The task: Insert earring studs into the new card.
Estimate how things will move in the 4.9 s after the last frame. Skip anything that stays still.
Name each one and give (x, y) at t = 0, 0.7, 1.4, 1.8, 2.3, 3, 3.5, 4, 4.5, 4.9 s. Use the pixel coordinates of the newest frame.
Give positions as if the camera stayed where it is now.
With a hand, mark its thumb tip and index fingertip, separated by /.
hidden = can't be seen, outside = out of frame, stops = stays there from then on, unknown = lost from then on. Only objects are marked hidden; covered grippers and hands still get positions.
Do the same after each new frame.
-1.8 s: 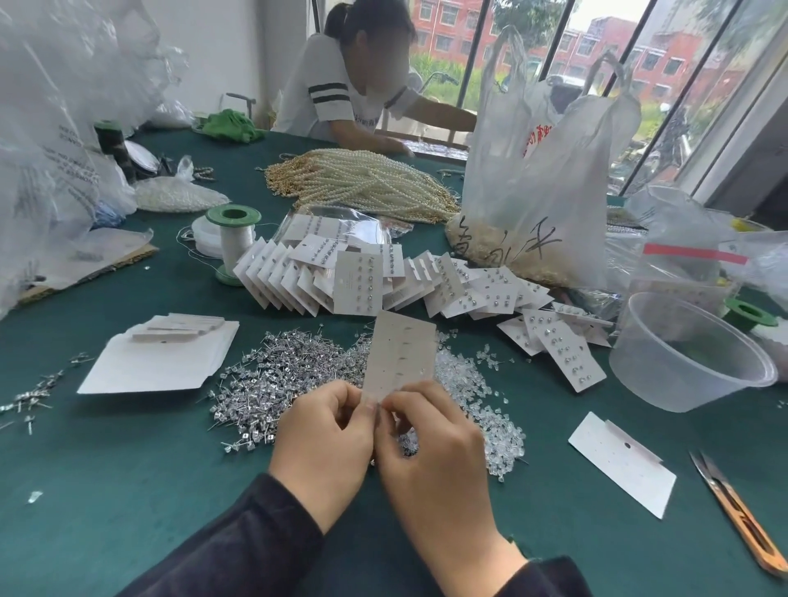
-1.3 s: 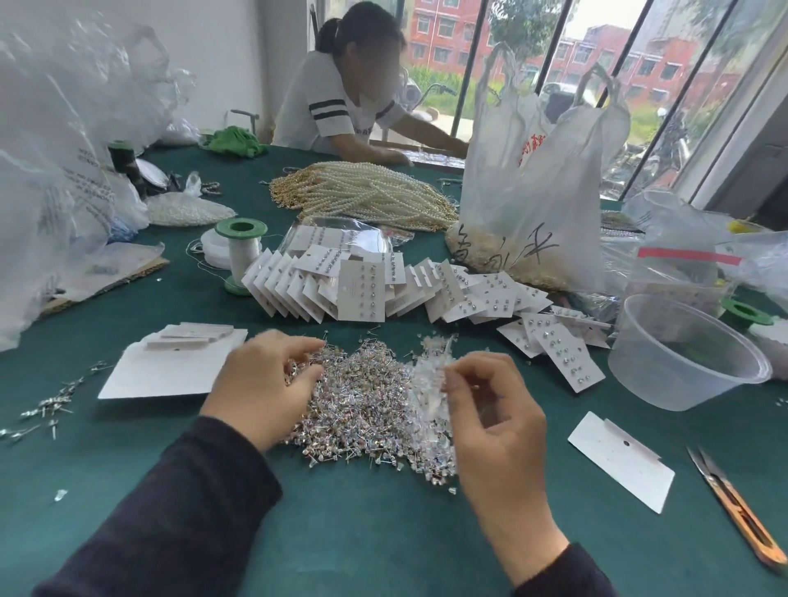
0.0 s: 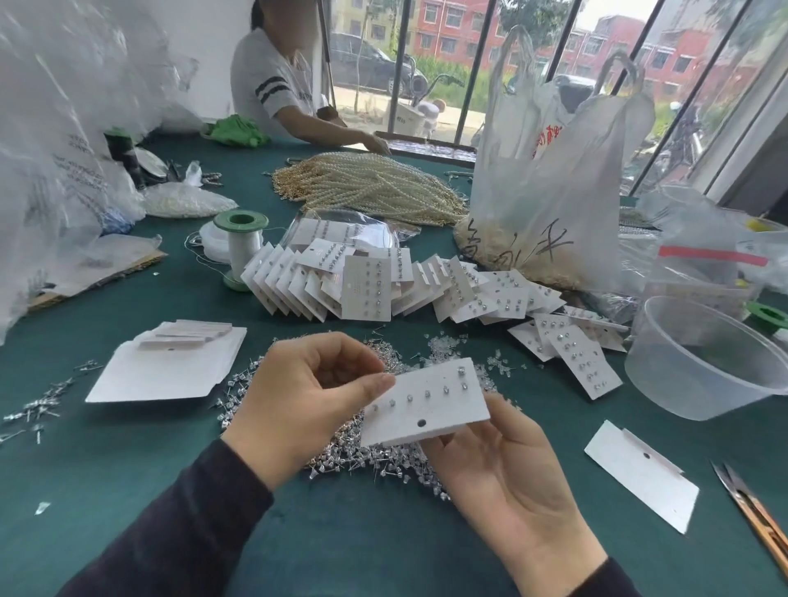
white earring display card: (425, 402) (403, 430) (402, 426) (402, 427) (411, 418) (381, 415) (354, 410) (360, 416) (369, 430) (373, 429)
left hand: (401, 383)/(389, 375) (410, 384)/(410, 381) (409, 387)/(411, 383) (401, 387)/(409, 382) (464, 459)/(435, 386) (392, 400)/(413, 396) (368, 385)/(364, 375) (376, 397)/(373, 387) (383, 409)/(390, 413) (386, 407)/(393, 411)
right hand: (472, 394)/(433, 368) (423, 403)/(400, 381) (428, 414)/(406, 397) (427, 409)/(403, 395) (430, 393)/(395, 379) (436, 405)/(415, 387) (461, 406)/(453, 401) (463, 406)/(460, 409) (410, 416)/(408, 419) (398, 414)/(398, 417)

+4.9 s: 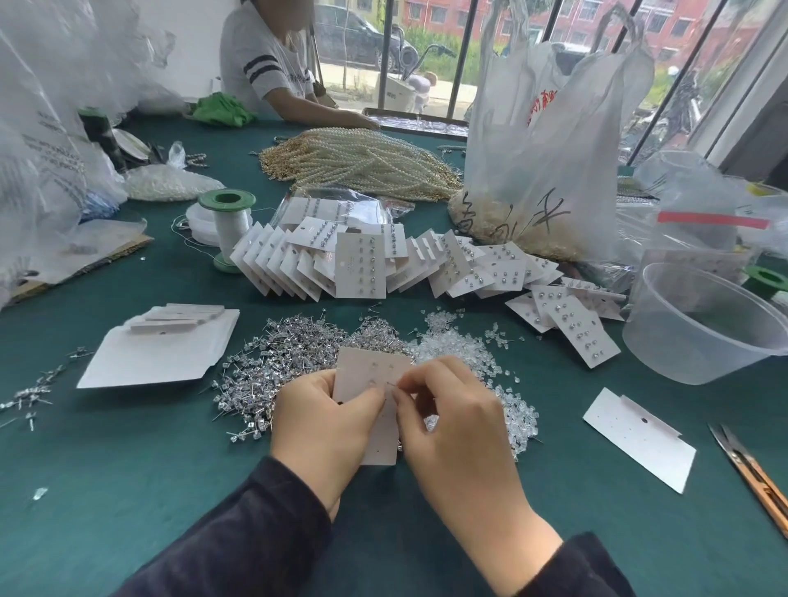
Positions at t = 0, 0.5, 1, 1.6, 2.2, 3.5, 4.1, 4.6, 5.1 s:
white earring display card: (371, 404) (372, 403) (372, 403) (379, 432) (376, 431) (368, 432) (476, 369) (474, 367) (466, 382)
left hand: (384, 382)/(391, 385) (384, 383)/(392, 386) (386, 380)/(392, 383) (393, 407)/(398, 392) (390, 407)/(397, 391) (383, 403)/(392, 395) (311, 356)/(295, 348) (324, 326)/(292, 375) (411, 374)/(400, 375)
right hand: (396, 388)/(396, 391) (394, 387)/(396, 389) (398, 387)/(394, 386) (394, 396)/(403, 409) (394, 398)/(408, 416) (394, 396)/(392, 407) (449, 370)/(438, 348) (457, 372)/(423, 344) (447, 377)/(426, 358)

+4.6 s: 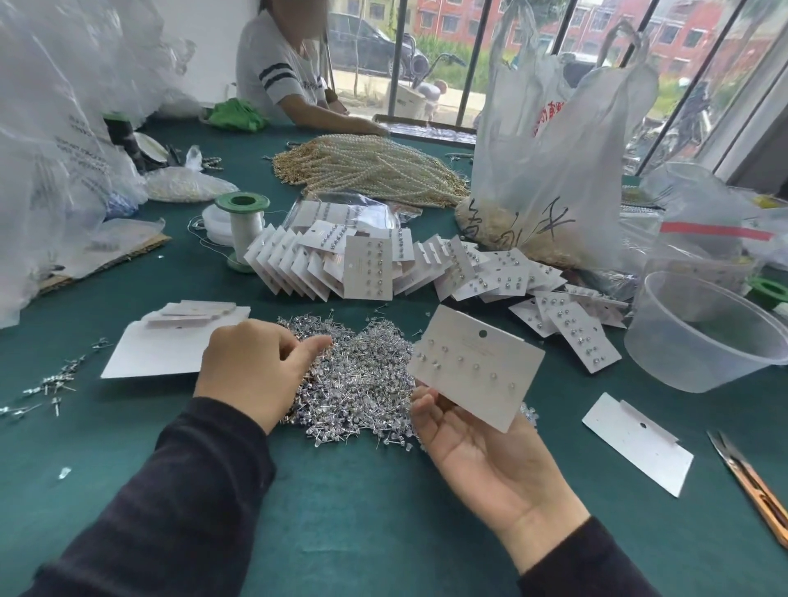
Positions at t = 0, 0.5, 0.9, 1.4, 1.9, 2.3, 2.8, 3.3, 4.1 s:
white earring display card: (475, 367) (467, 379) (461, 390) (469, 387) (398, 349) (406, 348) (378, 347) (372, 350) (394, 372)
left hand: (332, 324)/(301, 371) (415, 371)/(405, 371) (430, 371)/(420, 375) (444, 421)/(433, 378) (386, 356)/(394, 385) (407, 367)/(404, 404) (372, 357)/(377, 384) (367, 357)/(373, 382) (388, 381)/(392, 414)
right hand: (459, 370)/(427, 344) (449, 373)/(430, 356) (426, 377)/(403, 355) (448, 366)/(438, 359) (406, 383)/(410, 385) (419, 378)/(418, 383) (462, 374)/(461, 367) (470, 371)/(466, 376) (419, 381)/(420, 382)

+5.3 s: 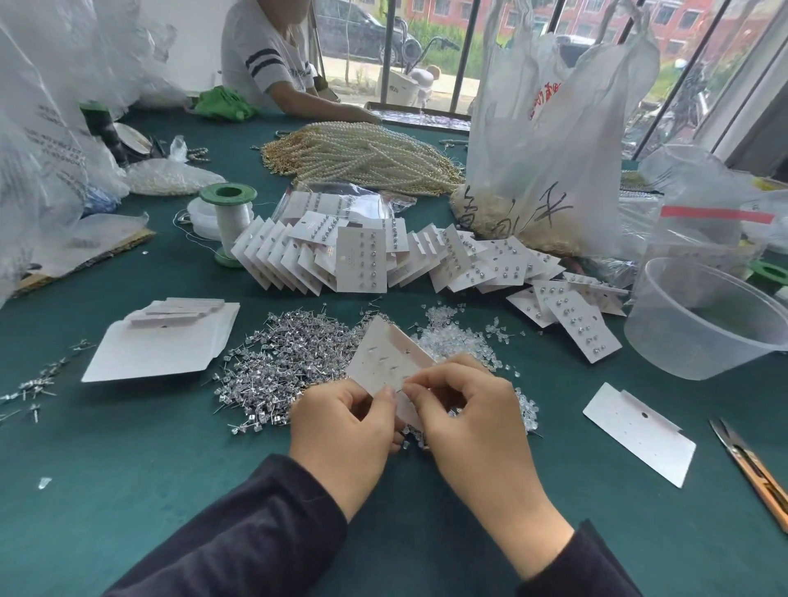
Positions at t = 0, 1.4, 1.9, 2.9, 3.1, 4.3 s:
white earring display card: (390, 368) (387, 364) (462, 326) (405, 370) (388, 377) (413, 376)
left hand: (388, 383)/(391, 420) (388, 372)/(378, 418) (321, 343)/(301, 343) (392, 336)/(381, 319) (406, 347)/(394, 334) (414, 355)/(383, 419)
right hand: (404, 388)/(397, 394) (396, 392)/(393, 400) (460, 351)/(459, 348) (418, 378)/(408, 361) (401, 388)/(391, 360) (419, 370)/(416, 371)

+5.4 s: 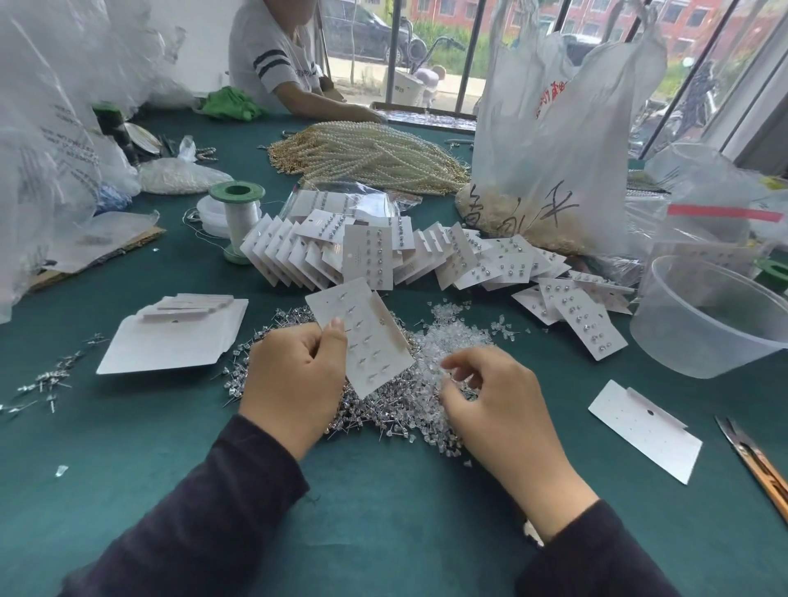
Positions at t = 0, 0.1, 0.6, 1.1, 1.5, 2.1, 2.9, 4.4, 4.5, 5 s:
white earring display card: (361, 336) (363, 338) (371, 349) (394, 366) (406, 369) (402, 371) (400, 373) (446, 351) (446, 352) (435, 365)
left hand: (339, 308)/(324, 371) (339, 310)/(318, 372) (347, 319)/(329, 380) (373, 336)/(353, 394) (397, 348)/(373, 407) (395, 357)/(378, 411) (395, 354)/(383, 420) (313, 330)/(302, 334) (314, 333)/(303, 341) (294, 309)/(293, 318)
right hand: (439, 377)/(432, 368) (431, 376)/(427, 370) (445, 360)/(446, 372) (445, 360)/(448, 359) (411, 361)/(402, 357) (399, 373)/(393, 375) (395, 372)/(387, 371) (440, 357)/(441, 362) (443, 355)/(442, 358) (441, 358)/(441, 352)

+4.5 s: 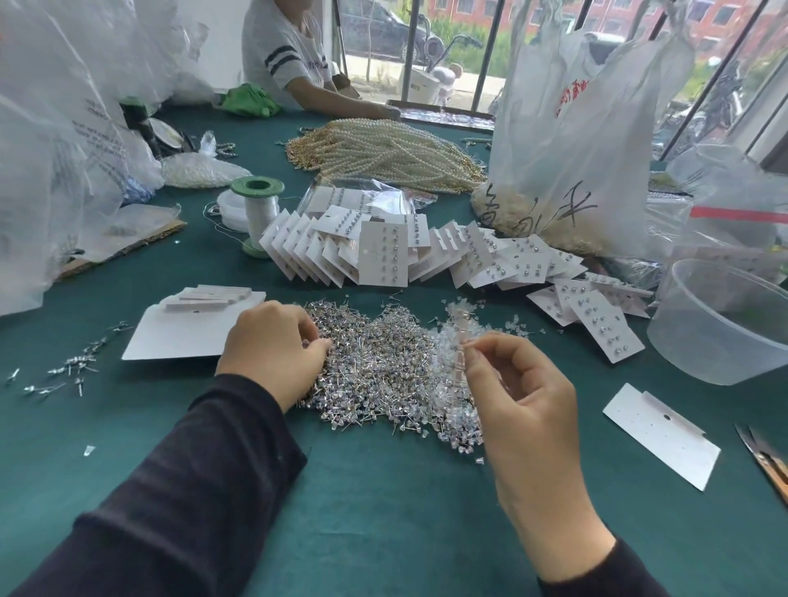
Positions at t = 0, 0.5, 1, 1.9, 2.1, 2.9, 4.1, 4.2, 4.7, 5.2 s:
white earring display card: (462, 348) (452, 361) (453, 372) (429, 386) (432, 376) (406, 349) (387, 360) stops
left hand: (330, 327)/(319, 334) (311, 302)/(310, 311) (408, 337)/(395, 333) (428, 355)/(418, 349) (425, 349)/(416, 367) (387, 318)/(361, 357) (363, 324)/(329, 360) (364, 326)/(330, 362) (367, 330)/(333, 368) (364, 328)/(336, 365)
right hand: (458, 352)/(458, 355) (457, 354)/(457, 348) (459, 353)/(417, 335) (426, 374)/(417, 362) (434, 364)/(427, 369) (457, 341)/(450, 325) (474, 354)/(471, 353) (487, 352)/(475, 348) (456, 359)/(455, 356) (483, 358)/(476, 352)

